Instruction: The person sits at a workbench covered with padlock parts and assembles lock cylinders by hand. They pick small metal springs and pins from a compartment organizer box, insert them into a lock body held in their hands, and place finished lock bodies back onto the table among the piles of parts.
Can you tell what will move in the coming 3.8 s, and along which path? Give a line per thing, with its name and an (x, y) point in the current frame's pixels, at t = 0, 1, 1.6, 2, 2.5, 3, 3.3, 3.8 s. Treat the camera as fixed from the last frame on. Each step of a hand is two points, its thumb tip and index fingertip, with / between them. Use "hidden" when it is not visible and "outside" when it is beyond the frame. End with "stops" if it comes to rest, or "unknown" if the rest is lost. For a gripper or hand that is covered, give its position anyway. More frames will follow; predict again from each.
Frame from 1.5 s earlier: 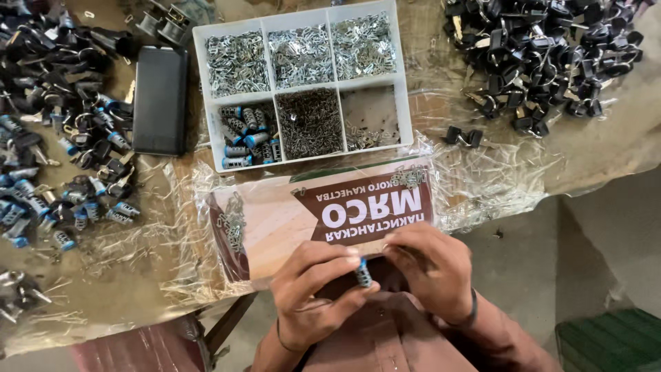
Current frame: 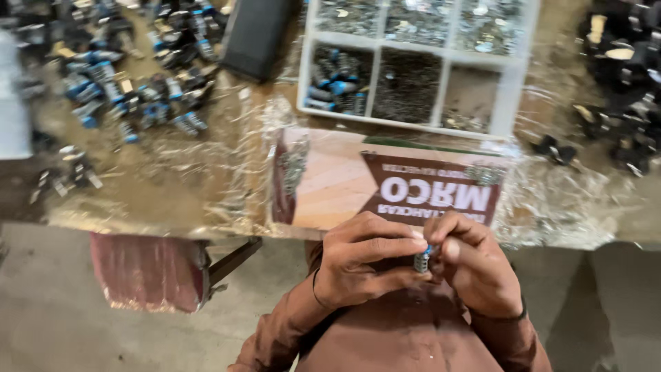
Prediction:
lock cylinder with blue cap: (422, 259) (343, 231) (349, 239) (391, 255) (436, 267) (441, 268) (441, 265) (453, 272)
left hand: (417, 270)/(416, 241) (354, 245)/(337, 217) (356, 252)/(337, 225) (397, 269)/(386, 238) (434, 279)/(435, 252) (437, 280)/(441, 252) (433, 272)/(448, 249) (451, 285)/(454, 260)
right hand: (445, 242)/(434, 235) (366, 239)/(367, 208) (365, 241)/(373, 198) (426, 267)/(432, 258) (461, 266)/(459, 268) (451, 260)/(464, 266) (449, 265)/(464, 259) (453, 255)/(465, 234)

